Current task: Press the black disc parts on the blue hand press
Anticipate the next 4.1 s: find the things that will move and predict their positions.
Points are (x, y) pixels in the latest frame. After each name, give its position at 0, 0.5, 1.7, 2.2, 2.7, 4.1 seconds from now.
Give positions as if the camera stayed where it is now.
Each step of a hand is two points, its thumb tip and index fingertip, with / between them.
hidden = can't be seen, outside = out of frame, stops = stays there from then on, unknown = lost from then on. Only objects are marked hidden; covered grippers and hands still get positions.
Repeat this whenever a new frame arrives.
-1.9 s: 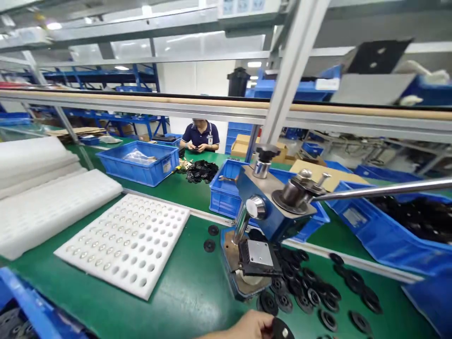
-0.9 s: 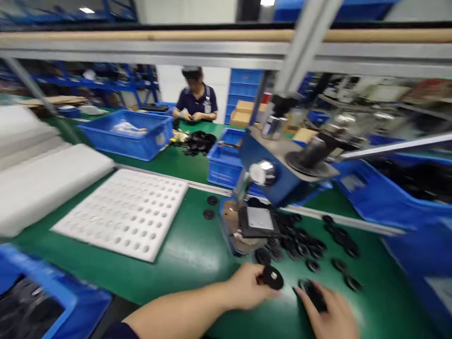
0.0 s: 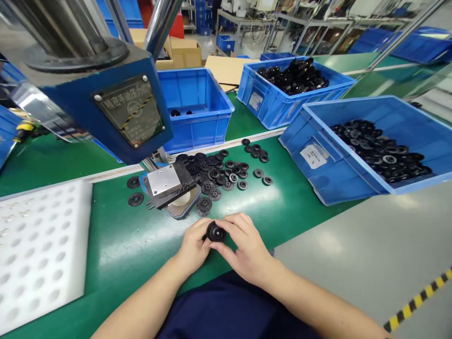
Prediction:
press lever with red knob: (162, 24) (162, 24) (162, 24) (162, 24) (162, 24) (262, 125)
cylinder with black disc on white shaft: (213, 233) (214, 233) (220, 228) (194, 237) (141, 173) (152, 173)
small black ridged disc: (218, 232) (217, 232) (229, 224) (218, 230) (159, 177) (165, 169)
left hand: (218, 231)/(222, 227) (215, 232)/(223, 229) (229, 236)/(220, 238) (207, 247)/(199, 235) (159, 174)/(150, 166) (171, 174)/(172, 167)

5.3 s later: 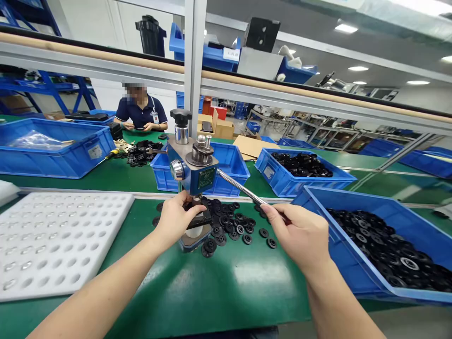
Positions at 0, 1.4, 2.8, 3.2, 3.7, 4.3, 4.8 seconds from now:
press lever with red knob: (251, 195) (239, 199) (247, 132) stops
cylinder with black disc on white shaft: (189, 203) (190, 206) (193, 275) (193, 274) (201, 284) (236, 166) hidden
small black ridged disc: hidden hidden (198, 275) (197, 273) (204, 283) (237, 166) hidden
left hand: (203, 204)/(197, 202) (203, 203)/(195, 201) (194, 264)/(193, 275) (191, 265)/(192, 273) (198, 276)/(198, 285) (185, 286)/(188, 287) (117, 219)/(116, 213)
right hand: (261, 207)/(266, 213) (256, 211)/(255, 215) (208, 273)/(202, 278) (202, 277)/(197, 271) (197, 305)/(198, 281) (243, 181)/(244, 179) (221, 214)/(220, 208)

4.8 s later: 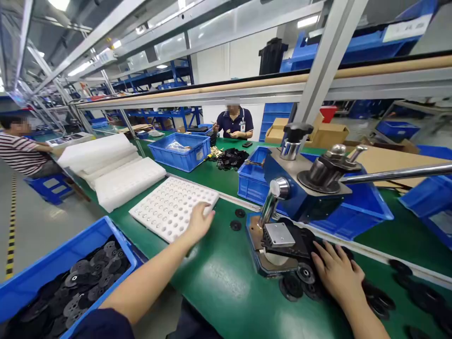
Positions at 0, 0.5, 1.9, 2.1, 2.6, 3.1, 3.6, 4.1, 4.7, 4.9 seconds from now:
dark cylinder with white shaft: hidden hidden (254, 262) outside (305, 337) (305, 330) (302, 326) (298, 326) (304, 328) (300, 319)
flat black disc: hidden hidden outside outside (317, 323) (314, 316) (317, 322) (317, 325) (318, 321) (308, 319)
left hand: (210, 212)/(209, 206) (194, 193)/(192, 191) (260, 244)/(251, 248) outside outside outside/(313, 338) outside/(312, 338) (304, 338)/(308, 334) outside (317, 334)/(309, 331)
right hand: (316, 254)/(313, 243) (322, 256)/(317, 249) (347, 325)/(346, 333) (344, 337)/(340, 336) (321, 337)/(310, 307) outside/(310, 309) outside/(312, 314) outside/(312, 316) outside/(316, 315) outside/(308, 313)

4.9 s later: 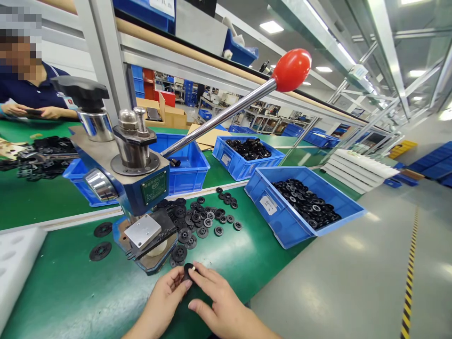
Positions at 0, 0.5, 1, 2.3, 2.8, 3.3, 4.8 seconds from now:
dark cylinder with white shaft: (186, 278) (184, 278) (181, 274) (184, 284) (181, 288) (182, 289) (183, 283)
flat black disc: (190, 271) (189, 273) (187, 268) (187, 282) (184, 284) (186, 285) (187, 276)
small black ridged disc: (218, 231) (215, 234) (211, 253) (190, 282) (187, 284) (189, 285) (190, 269)
left hand: (195, 278)/(194, 277) (196, 280)/(193, 273) (193, 277)/(192, 276) (189, 281)/(197, 272) (186, 283)/(194, 274) (189, 284)/(195, 280) (192, 285)/(186, 278)
right hand: (191, 308)/(188, 268) (214, 252)/(211, 234) (208, 259)/(210, 245) (186, 293)/(188, 274) (183, 294)/(183, 278) (186, 293)/(186, 279) (213, 249)/(211, 244)

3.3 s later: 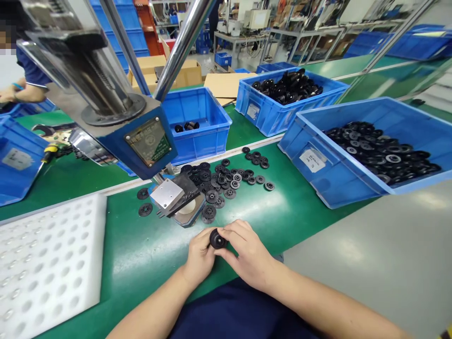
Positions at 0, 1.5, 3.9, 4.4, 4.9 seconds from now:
press lever with red knob: (182, 45) (182, 45) hidden (261, 144) (235, 155)
dark cylinder with white shaft: (214, 241) (214, 237) (157, 187) stops
flat black disc: (217, 238) (217, 231) (165, 182) stops
small black ridged disc: (220, 239) (219, 227) hidden hidden hidden
left hand: (220, 237)/(226, 234) (222, 239)/(217, 233) (170, 183)/(172, 188) stops
right hand: (218, 244)/(215, 234) (242, 208)/(241, 203) unknown

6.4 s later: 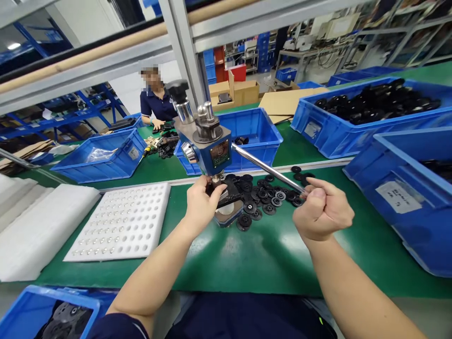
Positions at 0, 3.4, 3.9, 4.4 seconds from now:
press lever with red knob: (272, 172) (252, 86) stops
right hand: (316, 191)/(304, 180) (326, 230)/(338, 221) (325, 231)/(336, 222) (317, 220)/(324, 207)

